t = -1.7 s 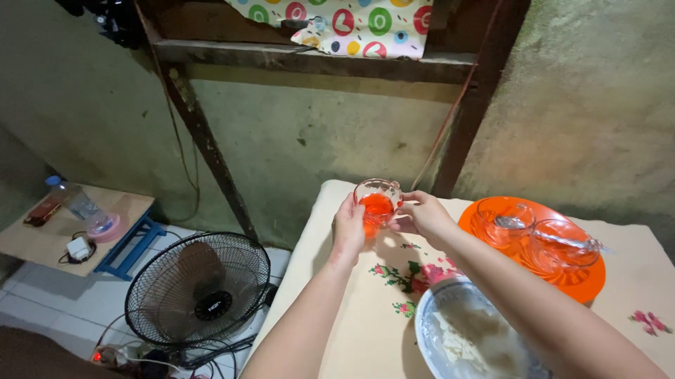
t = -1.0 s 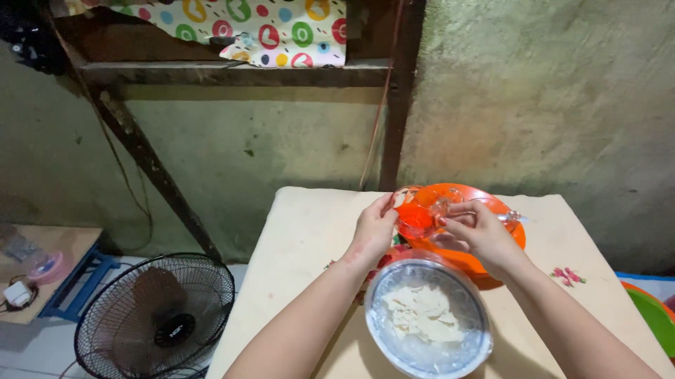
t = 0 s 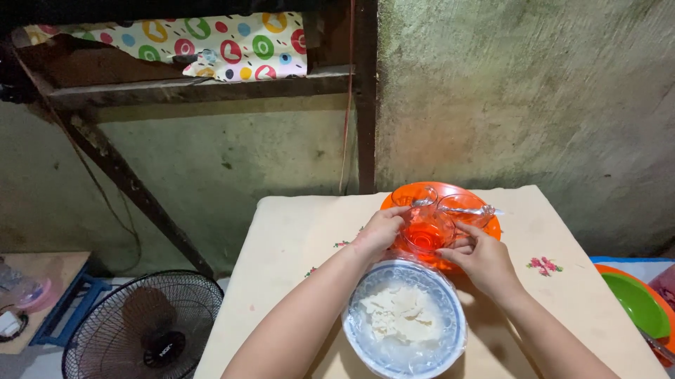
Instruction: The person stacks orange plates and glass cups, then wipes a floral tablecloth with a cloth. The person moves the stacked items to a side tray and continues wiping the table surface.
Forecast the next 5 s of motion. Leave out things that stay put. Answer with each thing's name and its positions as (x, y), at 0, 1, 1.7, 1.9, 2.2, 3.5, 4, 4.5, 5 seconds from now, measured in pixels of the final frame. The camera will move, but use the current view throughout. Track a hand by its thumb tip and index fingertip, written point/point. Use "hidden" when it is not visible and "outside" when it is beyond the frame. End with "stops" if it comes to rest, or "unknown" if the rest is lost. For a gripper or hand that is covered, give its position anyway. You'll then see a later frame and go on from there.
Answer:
glass cup with red liquid: (426, 232) (427, 228) (427, 229) (427, 230) (427, 230) (426, 229) (439, 222) (490, 227) (582, 256)
orange plate with empty glass cups and spoon: (441, 222) (441, 222) (441, 222) (441, 222) (441, 222) (439, 225) (451, 219) (503, 227) (598, 256)
left hand: (400, 224)/(408, 209) (404, 224)/(412, 206) (400, 221)/(405, 208) (396, 218)/(398, 209) (377, 205)/(375, 196) (383, 222)/(384, 213) (392, 216)/(394, 206) (432, 217)/(433, 206) (500, 233)/(501, 224)
right hand: (437, 255)/(458, 224) (433, 252)/(456, 224) (438, 250)/(457, 224) (453, 242)/(463, 224) (498, 230)/(500, 218) (489, 243)/(491, 237) (504, 237)/(505, 228) (564, 247)/(560, 235) (673, 289)/(666, 273)

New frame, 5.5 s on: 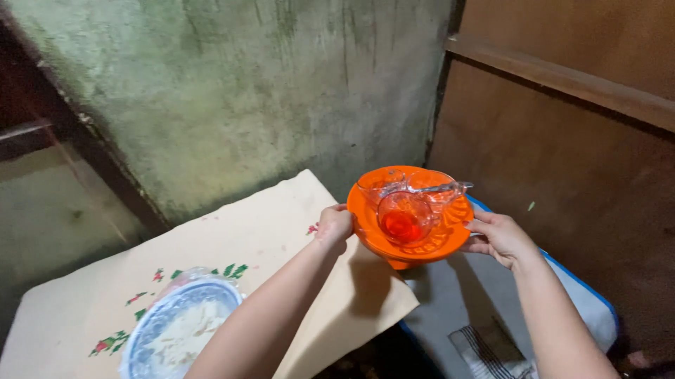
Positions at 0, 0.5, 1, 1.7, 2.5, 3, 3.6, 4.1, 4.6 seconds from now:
glass cup with red liquid: (404, 218) (485, 240) (498, 261) (492, 279) (482, 282) (463, 288) hidden hidden hidden
orange plate with empty glass cups and spoon: (410, 214) (491, 231) (502, 252) (492, 264) (483, 267) (454, 280) (454, 280) (454, 280) hidden
blue and white patterned bowl: (185, 335) (185, 335) (185, 335) (185, 335) (185, 335) (185, 335) (185, 335) (185, 335) (198, 337)
left hand: (358, 222)/(358, 208) (426, 243)/(427, 221) (448, 257)/(442, 245) (445, 279)/(434, 269) (446, 278)/(430, 270) (422, 226)/(402, 233) (290, 208)/(276, 218) (193, 269)/(174, 267) (186, 311)/(191, 294)
right hand: (463, 224)/(461, 214) (541, 252)/(535, 239) (552, 271)/(547, 257) (532, 278)/(532, 268) (527, 283)/(522, 279) (463, 223)/(465, 221) (323, 212)/(326, 199) (219, 284)/(223, 267) (219, 285)/(210, 277)

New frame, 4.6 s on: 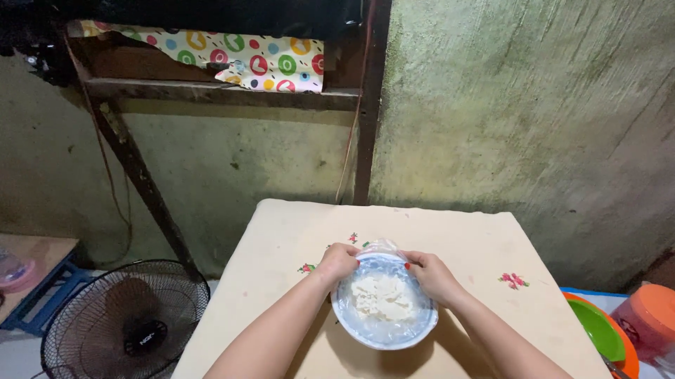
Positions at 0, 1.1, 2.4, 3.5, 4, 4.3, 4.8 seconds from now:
blue and white patterned bowl: (384, 300) (385, 272) (386, 255) (390, 256) stops
clear plastic bag of white flour: (383, 297) (383, 271) (386, 255) (390, 258) stops
left hand: (360, 270)/(366, 259) (357, 210)/(367, 222) (346, 214)/(363, 221) (355, 226)/(356, 223) (357, 233)/(353, 217) (358, 226)/(358, 222) (358, 226)/(364, 225)
right hand: (404, 267)/(395, 255) (402, 235)/(394, 227) (418, 232)/(409, 223) (415, 233)/(411, 223) (404, 240)/(404, 234) (407, 236)/(407, 222) (414, 235)/(413, 216)

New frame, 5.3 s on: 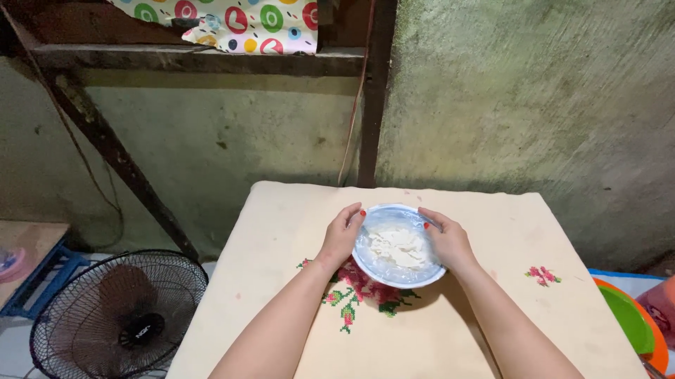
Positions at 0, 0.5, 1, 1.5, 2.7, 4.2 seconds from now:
blue and white patterned bowl: (399, 246) (399, 246) (406, 258) (413, 276) (409, 272) (416, 227)
clear plastic bag of white flour: (399, 246) (399, 246) (405, 260) (411, 278) (407, 271) (415, 227)
left hand: (363, 213)/(360, 205) (366, 218)/(369, 216) (370, 225)/(378, 211) (381, 239)/(390, 217) (373, 229)/(377, 222) (385, 241)/(382, 225)
right hand: (424, 228)/(417, 210) (426, 228)/(419, 216) (428, 220)/(419, 220) (421, 236)/(415, 219) (429, 229)/(417, 233) (437, 223)/(436, 221)

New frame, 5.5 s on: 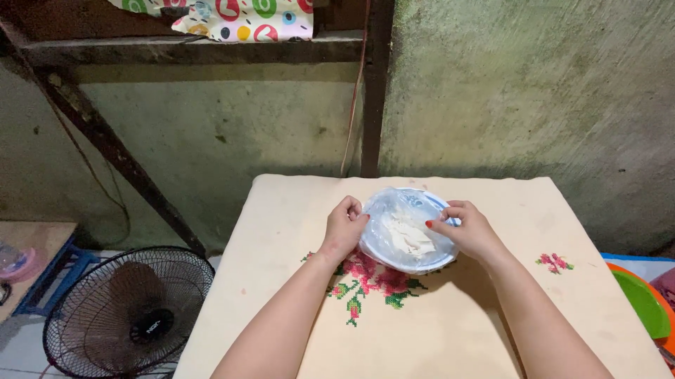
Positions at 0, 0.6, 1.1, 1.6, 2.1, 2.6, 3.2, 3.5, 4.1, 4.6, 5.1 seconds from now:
left hand: (367, 218)/(360, 215) (380, 244)/(358, 199) (383, 230)/(352, 194) (380, 222)/(356, 194) (364, 242)/(358, 187) (392, 274)/(395, 192) (396, 231)/(392, 202) (398, 238)/(387, 185) (397, 224)/(399, 212) (421, 261)/(399, 233) (387, 280)/(395, 227)
right hand: (429, 225)/(440, 229) (452, 216)/(449, 208) (455, 218)/(443, 206) (440, 218)/(436, 210) (451, 233)/(442, 193) (431, 262)/(442, 179) (411, 254)/(399, 200) (412, 231)/(402, 204) (414, 220)/(407, 197) (399, 239)/(386, 224) (393, 299)/(399, 228)

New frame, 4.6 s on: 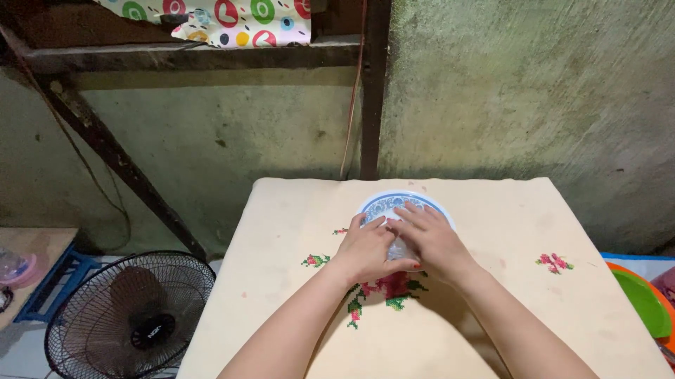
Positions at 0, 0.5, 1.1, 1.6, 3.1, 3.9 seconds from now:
blue and white patterned bowl: (406, 231) (406, 231) (403, 230) (404, 225) (579, 265) outside
clear plastic bag of white flour: (399, 238) (400, 239) (402, 234) (402, 229) (569, 267) outside
left hand: (421, 261)/(399, 233) (388, 280)/(395, 228) (387, 236)/(387, 230) (389, 230)/(367, 214) (544, 266)/(516, 232) outside
right hand: (399, 240)/(385, 225) (394, 300)/(399, 228) (418, 229)/(422, 227) (423, 224)/(438, 209) (608, 280)/(626, 252) outside

